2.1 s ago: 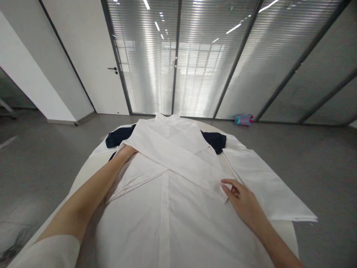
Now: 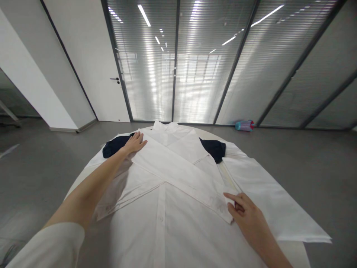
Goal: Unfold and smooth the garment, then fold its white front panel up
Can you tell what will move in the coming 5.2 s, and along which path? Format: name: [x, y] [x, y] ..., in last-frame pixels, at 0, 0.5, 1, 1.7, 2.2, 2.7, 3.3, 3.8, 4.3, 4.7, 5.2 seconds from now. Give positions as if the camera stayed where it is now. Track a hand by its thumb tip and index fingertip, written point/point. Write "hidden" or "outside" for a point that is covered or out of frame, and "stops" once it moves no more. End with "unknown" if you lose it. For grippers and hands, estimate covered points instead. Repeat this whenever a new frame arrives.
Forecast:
left hand: [146, 141]/[143, 134] [150, 142]/[147, 137] [157, 145]/[156, 138] [145, 141]/[142, 136] [154, 145]/[151, 137] unknown
right hand: [229, 202]/[222, 195] [229, 203]/[222, 197] [229, 204]/[222, 197] [228, 205]/[221, 198] [227, 205]/[220, 199] [227, 205]/[221, 199] [226, 206]/[220, 200] [226, 206]/[219, 200] [226, 206]/[218, 201] [232, 204]/[227, 202] [188, 192]/[193, 174]

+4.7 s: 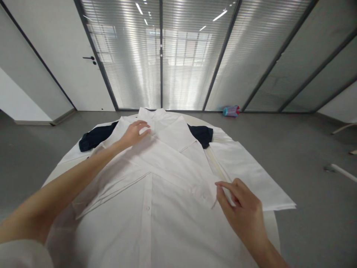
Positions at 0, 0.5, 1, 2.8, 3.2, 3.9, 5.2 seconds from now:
white long-sleeved shirt: [150, 182] [152, 184] [151, 181] [156, 175] stops
left hand: [149, 130]/[149, 127] [173, 172]/[177, 154] [146, 138]/[146, 131] [141, 120]/[143, 122] [140, 123]/[141, 124] [146, 126]/[148, 121] [150, 124]/[148, 117]
right hand: [216, 187]/[212, 186] [175, 179]/[180, 161] [175, 183]/[181, 163] unknown

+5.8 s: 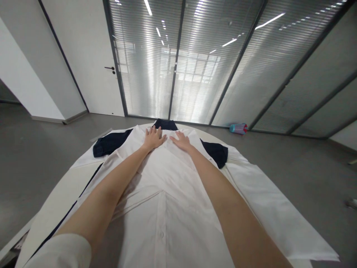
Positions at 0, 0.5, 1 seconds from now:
white long-sleeved shirt: [162, 192] [162, 202] [163, 203]
left hand: [164, 135]/[160, 128] outside outside
right hand: [172, 137]/[177, 132] [202, 147]/[203, 147] [202, 153]/[204, 152]

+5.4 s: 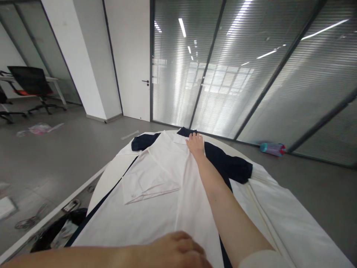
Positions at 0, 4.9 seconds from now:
white long-sleeved shirt: [166, 192] [179, 196]
right hand: [188, 139]/[191, 134] [166, 140]/[173, 136]

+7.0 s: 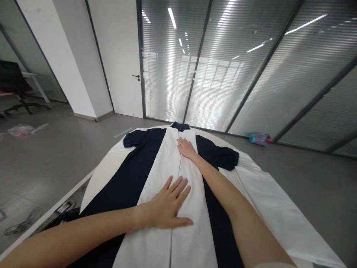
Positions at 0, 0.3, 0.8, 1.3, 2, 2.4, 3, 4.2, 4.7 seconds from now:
white long-sleeved shirt: [174, 186] [174, 187] [174, 190] [174, 187] [175, 194] [177, 196] [176, 193] [178, 185] [178, 174]
left hand: [191, 223]/[192, 186] [192, 234]/[194, 194] outside/[204, 251] outside/[202, 251] outside outside [110, 258]/[142, 267] [140, 201]/[140, 205] [160, 173]/[151, 178]
right hand: [178, 145]/[177, 140] [178, 145]/[177, 140] [160, 144]/[162, 139] [147, 155]/[148, 148] [175, 196]/[168, 185] outside outside [213, 221]/[202, 217] [206, 193]/[210, 206]

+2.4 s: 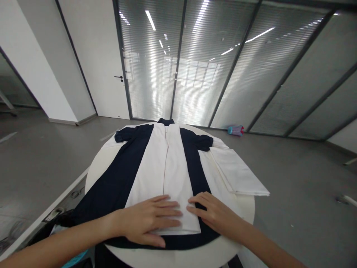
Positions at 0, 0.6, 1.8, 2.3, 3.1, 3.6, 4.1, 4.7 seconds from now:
white long-sleeved shirt: [165, 166] [164, 165] [165, 159] [165, 154] stops
left hand: [164, 248]/[184, 225] [119, 213]/[144, 212] [138, 172]/[138, 177] [151, 154]/[144, 161] [147, 163]/[140, 167] [147, 162]/[139, 166] [164, 167]/[168, 158] [159, 166]/[160, 154]
right hand: [200, 209]/[187, 210] [196, 213]/[185, 206] [191, 177]/[184, 178] [186, 163]/[190, 173] [188, 169]/[188, 169] [188, 169]/[191, 157] [165, 168]/[167, 156] [176, 166]/[179, 155]

